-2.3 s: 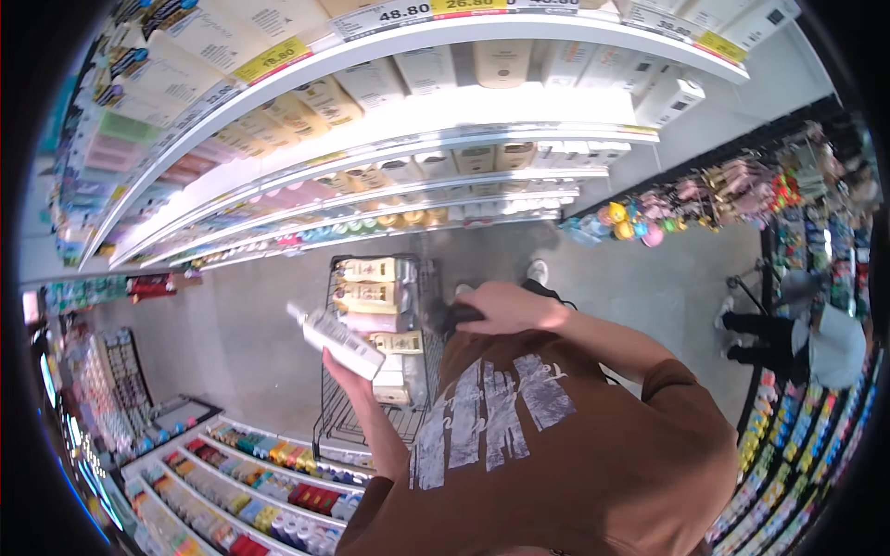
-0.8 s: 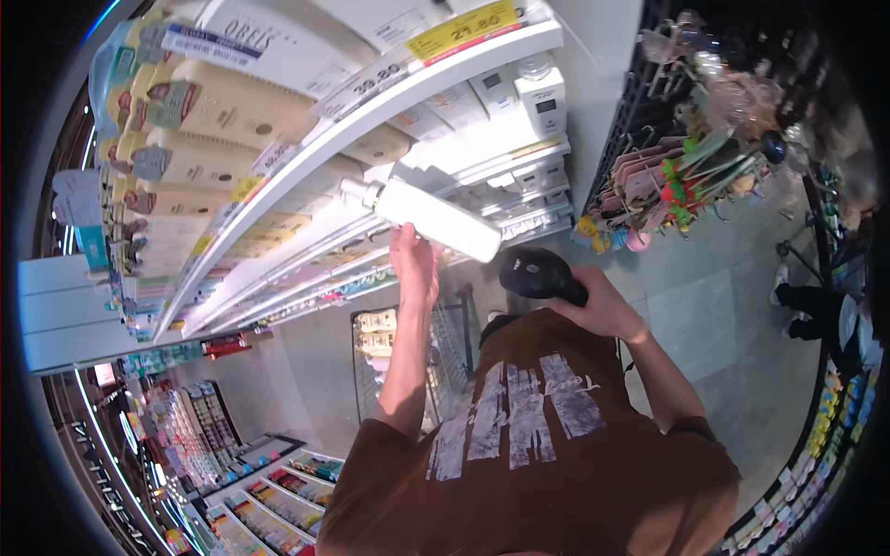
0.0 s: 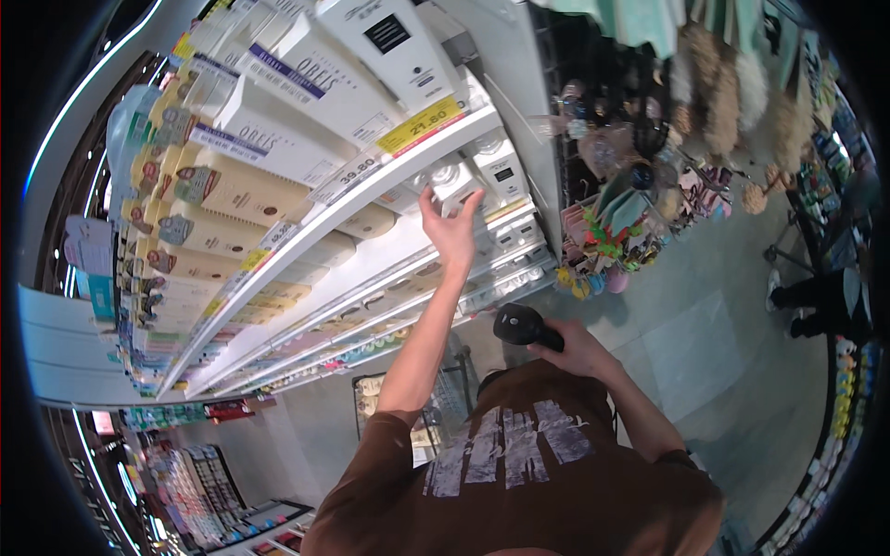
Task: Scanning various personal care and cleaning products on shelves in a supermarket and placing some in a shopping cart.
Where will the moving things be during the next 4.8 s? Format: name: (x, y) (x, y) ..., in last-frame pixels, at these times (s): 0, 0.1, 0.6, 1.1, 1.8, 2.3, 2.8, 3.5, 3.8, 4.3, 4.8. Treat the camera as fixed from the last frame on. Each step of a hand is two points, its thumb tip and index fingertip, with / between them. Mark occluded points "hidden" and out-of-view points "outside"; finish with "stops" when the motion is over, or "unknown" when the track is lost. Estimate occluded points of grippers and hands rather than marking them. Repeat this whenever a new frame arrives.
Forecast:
black handheld barcode scanner: (524, 327) (523, 325) (515, 329) (481, 348) (399, 423) (413, 419) (422, 416) (432, 426) (430, 425) (420, 430) (413, 411)
white square pump bottle with black label: (453, 186) (463, 181) (476, 184) stops
white square pump bottle with yellow stripe: (413, 463) (413, 463) (413, 463) (413, 463) (413, 463) (413, 463) (413, 463) (413, 463) (413, 461) (391, 473) (349, 468)
left hand: (477, 192)/(433, 183) (484, 188)/(443, 179) (493, 203)/(466, 192) (432, 347)/(433, 343) (434, 443)/(434, 446) (432, 454)/(418, 468) (428, 458)/(425, 461) (422, 463)/(414, 460) (416, 457)/(411, 454) (413, 468)/(397, 470) (352, 485)/(346, 476)
right hand: (534, 351)/(539, 336) (532, 350)/(538, 336) (526, 350)/(533, 336) (492, 365)/(499, 350) (409, 430)/(412, 415) (418, 430)/(422, 415) (426, 428)/(432, 414) (435, 438)/(441, 423) (434, 437)/(439, 421) (428, 437)/(433, 422) (421, 424)/(424, 406)

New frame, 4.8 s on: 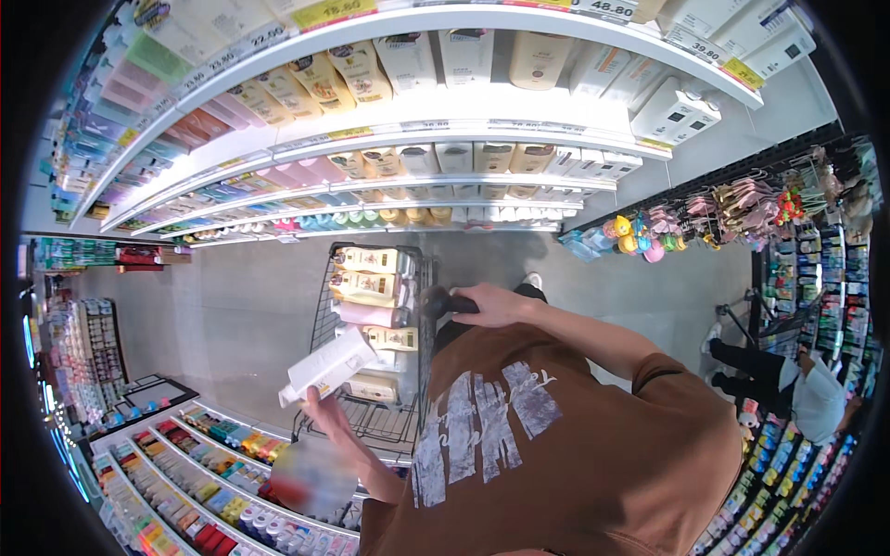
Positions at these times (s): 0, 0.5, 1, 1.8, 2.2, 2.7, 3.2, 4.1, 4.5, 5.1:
black handheld barcode scanner: (445, 303) (530, 261) (608, 238) (622, 227) (644, 209) (649, 238) (628, 230) (560, 234) (471, 273) (477, 302)
white square pump bottle with yellow stripe: (331, 366) (488, 235) (573, 212) (580, 192) (610, 121) (626, 90) (641, 98) (643, 105) stops
left hand: (312, 390)/(298, 374) (395, 218)/(437, 190) (489, 179)/(527, 180) (495, 172)/(517, 160) (541, 103)/(536, 93) (617, 100)/(557, 70) (638, 122)/(599, 83) (465, 280)/(455, 270) (412, 359)/(405, 360) (367, 344)/(360, 360)
right hand: (457, 322)/(455, 302) (542, 280)/(541, 268) (616, 266)/(610, 257) (633, 248)/(623, 254) (645, 228)/(637, 234) (646, 253)/(642, 265) (629, 246)/(623, 254) (562, 255)/(558, 257) (484, 293)/(485, 290) (479, 323)/(483, 315)

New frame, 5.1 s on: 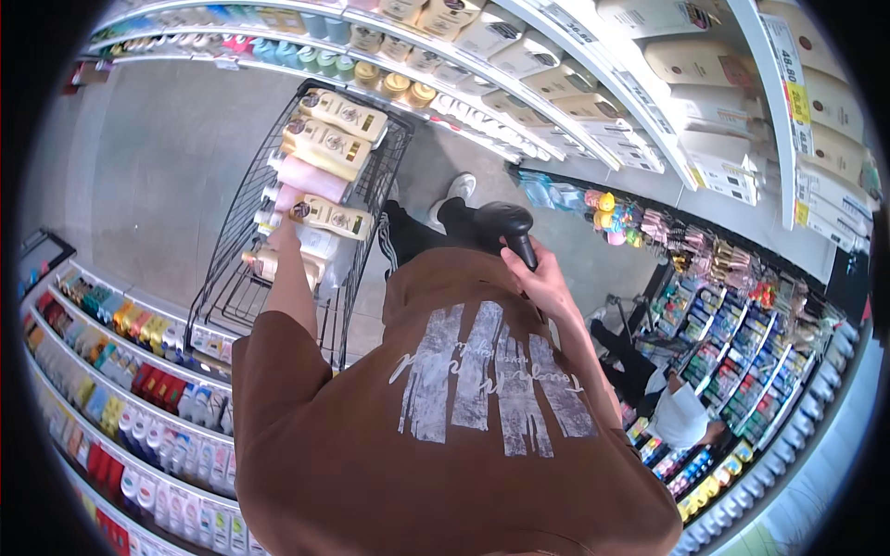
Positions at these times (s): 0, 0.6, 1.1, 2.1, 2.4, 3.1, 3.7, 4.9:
black handheld barcode scanner: (506, 225) (520, 227) (618, 230) (673, 225) (658, 233) (648, 241) (618, 250) (493, 220)
white square pump bottle with yellow stripe: (309, 239) (280, 237) (539, 155) (701, 135) (711, 124) (723, 134) (721, 147) (721, 147)
left hand: (293, 210)/(276, 226) (261, 227)/(255, 230) (495, 76)/(543, 85) (690, 101)/(671, 83) (701, 92)/(677, 71) (693, 128)/(690, 90) (599, 161)/(596, 143) (297, 247)/(274, 268)
right hand: (504, 250)/(503, 240) (529, 247)/(530, 242) (620, 262)/(615, 235) (669, 245)/(659, 240) (659, 253)/(644, 250) (650, 262)/(634, 245) (618, 267)/(606, 261) (502, 247)/(509, 247)

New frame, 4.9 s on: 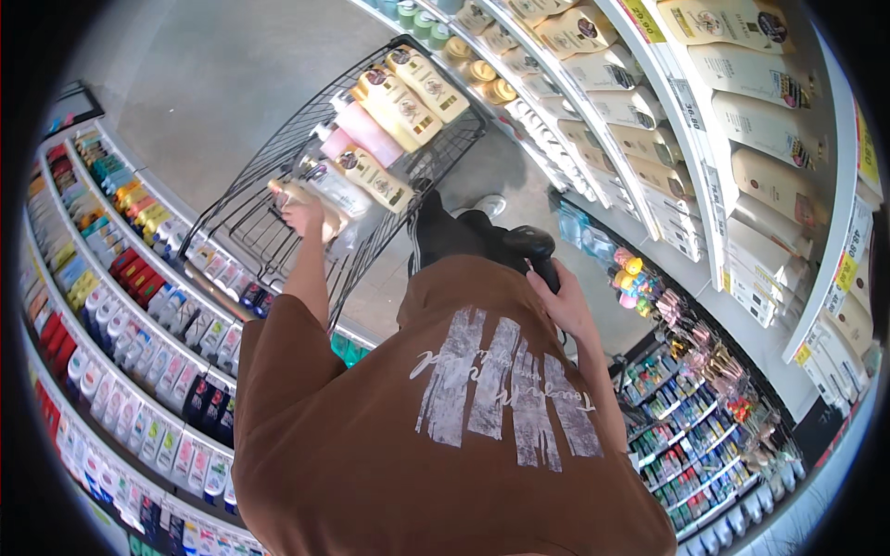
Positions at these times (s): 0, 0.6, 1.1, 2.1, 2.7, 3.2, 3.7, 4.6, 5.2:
black handheld barcode scanner: (531, 247) (509, 244) (512, 223) (608, 288) (620, 299) (666, 314) (658, 324) (636, 313) (584, 240)
beige pump bottle: (311, 211) (303, 216) (295, 215) (543, 217) (558, 229) (714, 195) (770, 218) (769, 215) (762, 221)
left hand: (315, 194)/(286, 208) (307, 194)/(281, 212) (281, 209)/(266, 218) (513, 177)/(549, 181) (529, 202)/(546, 187) (710, 193)/(682, 121) (760, 225)/(761, 172) (747, 221)/(759, 172) (362, 232)/(355, 231)
right hand: (531, 278)/(536, 278) (514, 268)/(529, 253) (512, 249)/(521, 229) (603, 317)/(593, 314) (616, 327)/(604, 323) (654, 334)/(646, 323) (648, 341)/(640, 331) (626, 330)/(619, 319) (583, 274)/(577, 260)

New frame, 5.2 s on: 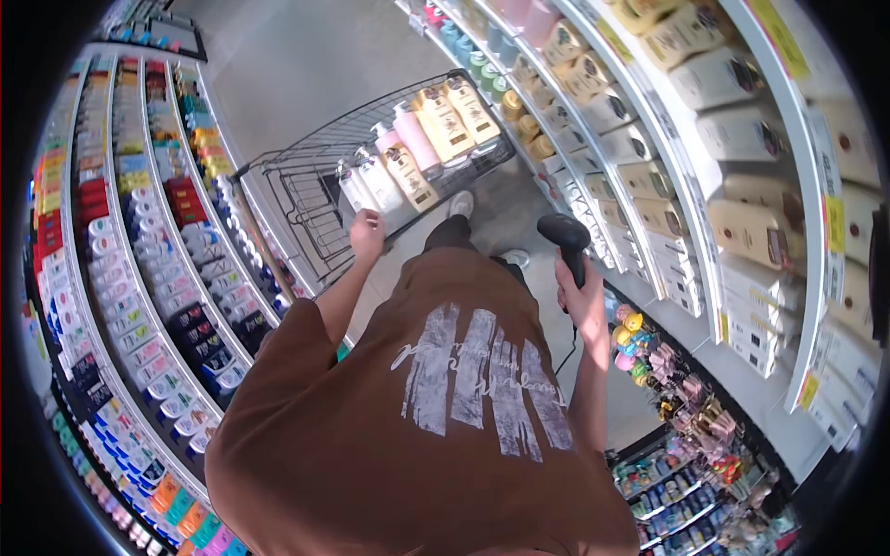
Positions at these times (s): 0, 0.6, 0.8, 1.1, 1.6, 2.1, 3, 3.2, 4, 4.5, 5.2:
black handheld barcode scanner: (566, 238) (482, 229) (501, 212) (509, 213) (491, 231) (486, 232) (559, 231) (581, 253) (574, 284) (611, 291) (612, 296)
white rounded pump bottle with gold collar: (378, 182) (378, 182) (378, 182) (378, 182) (385, 202) (381, 189) (458, 146) (520, 147) (568, 200) (607, 167) (736, 147)
left hand: (387, 217)/(382, 214) (400, 221)/(387, 219) (405, 231)/(398, 238) (381, 189)/(361, 188) (384, 182)/(357, 179) (390, 184)/(361, 179) (399, 98)/(474, 99) (472, 87)/(525, 100) (572, 141)/(586, 180) (595, 113)/(598, 120) (731, 165)/(706, 105)
right hand: (560, 267)/(560, 260) (481, 249)/(491, 249) (495, 236)/(505, 239) (499, 234)/(512, 239) (482, 246)/(498, 252) (476, 246)/(496, 248) (547, 260)/(549, 251) (570, 290)/(564, 274) (577, 323)/(581, 300) (602, 327)/(608, 310) (598, 328)/(604, 310)

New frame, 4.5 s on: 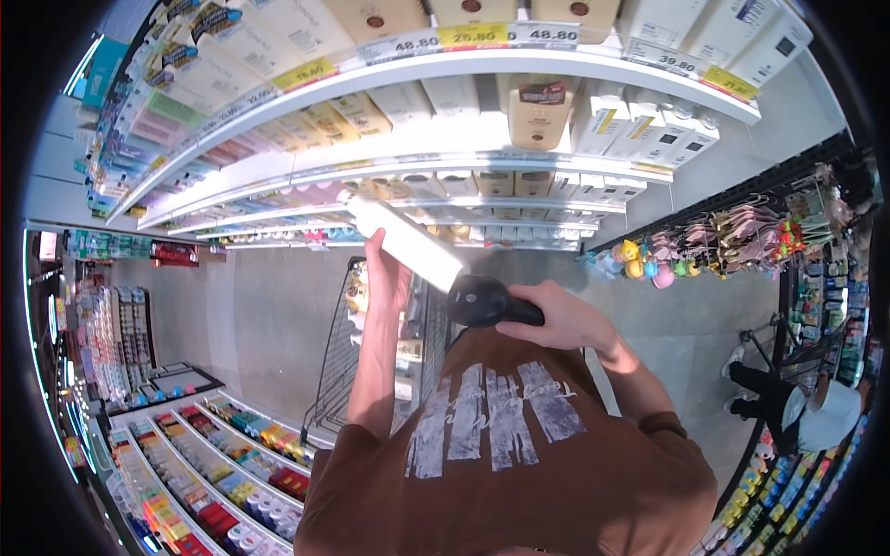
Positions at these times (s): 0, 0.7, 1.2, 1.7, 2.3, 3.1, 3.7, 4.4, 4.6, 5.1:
black handheld barcode scanner: (485, 303) (520, 293) (506, 298) (469, 314) (456, 328) (449, 345) (432, 316) (466, 326) (468, 327) (493, 300)
white rounded pump bottle with gold collar: (410, 245) (448, 114) (457, 115) stops
white rounded pump bottle with gold collar: (375, 383) (375, 383) (375, 383) (375, 383) (402, 385) (400, 381) (335, 331) (420, 287) (423, 287) (364, 192)
left hand: (378, 227)/(398, 218) (476, 116)/(420, 118) (486, 129)/(423, 122) (391, 324)/(368, 333) (404, 373)/(392, 392) (404, 368)/(389, 388) (307, 334)/(338, 299) (390, 269)/(437, 263) (392, 267)/(439, 261) (332, 192)/(345, 176)
right hand: (502, 329)/(508, 311) (532, 322)/(532, 303) (519, 325)/(525, 309) (480, 333)/(491, 320) (458, 347)/(472, 335) (453, 362)/(463, 346) (447, 336)/(442, 309) (492, 344)/(489, 322) (495, 343)/(491, 320) (505, 323)/(505, 302)

